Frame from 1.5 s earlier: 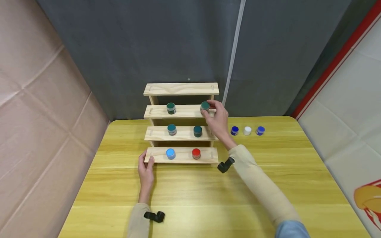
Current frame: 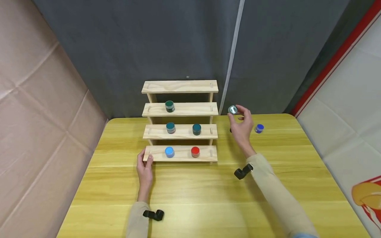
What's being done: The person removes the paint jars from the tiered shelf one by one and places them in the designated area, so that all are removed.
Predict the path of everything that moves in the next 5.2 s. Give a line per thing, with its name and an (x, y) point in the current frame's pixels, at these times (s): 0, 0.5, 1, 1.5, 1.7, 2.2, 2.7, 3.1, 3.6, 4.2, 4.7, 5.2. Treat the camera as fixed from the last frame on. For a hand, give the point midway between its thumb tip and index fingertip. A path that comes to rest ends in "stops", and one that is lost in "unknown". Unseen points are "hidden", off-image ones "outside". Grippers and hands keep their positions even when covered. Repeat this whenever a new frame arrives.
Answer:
green-lidded paint jar: (233, 110) (236, 118) (238, 125) (238, 130) (238, 133) (237, 136) (236, 138) stops
right hand: (233, 110) (237, 117) (239, 124) (239, 131) (239, 133) (238, 137) (237, 139) (237, 138) (238, 138) (239, 136) (237, 128) (232, 123)

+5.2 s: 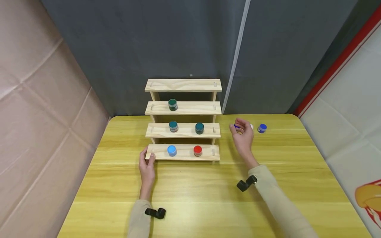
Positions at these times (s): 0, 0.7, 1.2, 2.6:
right hand: (235, 122) (220, 112) (204, 105) (175, 104)

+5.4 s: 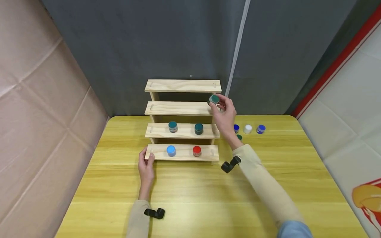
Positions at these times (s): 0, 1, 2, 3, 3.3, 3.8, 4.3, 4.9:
green-lidded paint jar: (214, 100) (235, 108) (248, 117) (254, 129) (254, 132) (253, 136) (251, 138) (250, 138)
right hand: (213, 98) (236, 107) (250, 116) (256, 129) (256, 132) (255, 137) stops

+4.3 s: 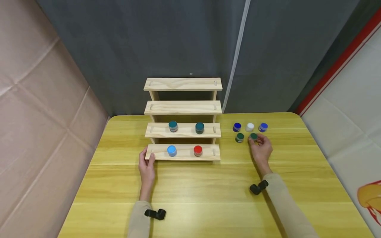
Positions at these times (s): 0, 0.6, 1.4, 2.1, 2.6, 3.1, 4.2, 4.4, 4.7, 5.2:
dark teal paint jar: (199, 128) (199, 128) (199, 128) (199, 128) (199, 128) (199, 128) (200, 128) (200, 128) (200, 128) (207, 128)
right hand: (255, 137) (255, 137) (258, 133) (249, 128) (239, 127) (225, 126) (200, 127) (199, 128) (200, 128) (208, 128)

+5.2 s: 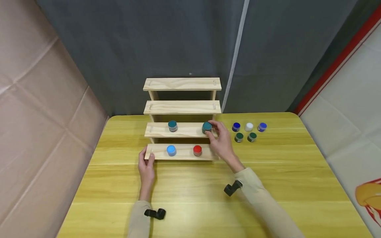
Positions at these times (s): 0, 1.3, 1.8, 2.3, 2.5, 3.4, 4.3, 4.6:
dark teal paint jar: (207, 128) (236, 126) (251, 127) (260, 127) (263, 128) (268, 134) (265, 137) (265, 137)
right hand: (207, 127) (239, 126) (253, 127) (264, 127) (266, 128) (271, 135) (269, 137) (270, 138)

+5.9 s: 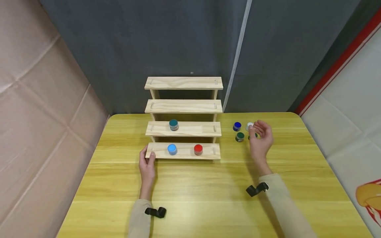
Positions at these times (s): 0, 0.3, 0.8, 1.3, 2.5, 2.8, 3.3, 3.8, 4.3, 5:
teal-lidded labeled paint jar: (174, 124) (174, 124) (174, 124) (174, 124) (174, 124) (174, 124) (174, 125) (180, 125) (189, 123) (205, 121)
right hand: (256, 124) (245, 125) (228, 125) (212, 125) (179, 124) (173, 124) (172, 125) (178, 125) (187, 122) (204, 120)

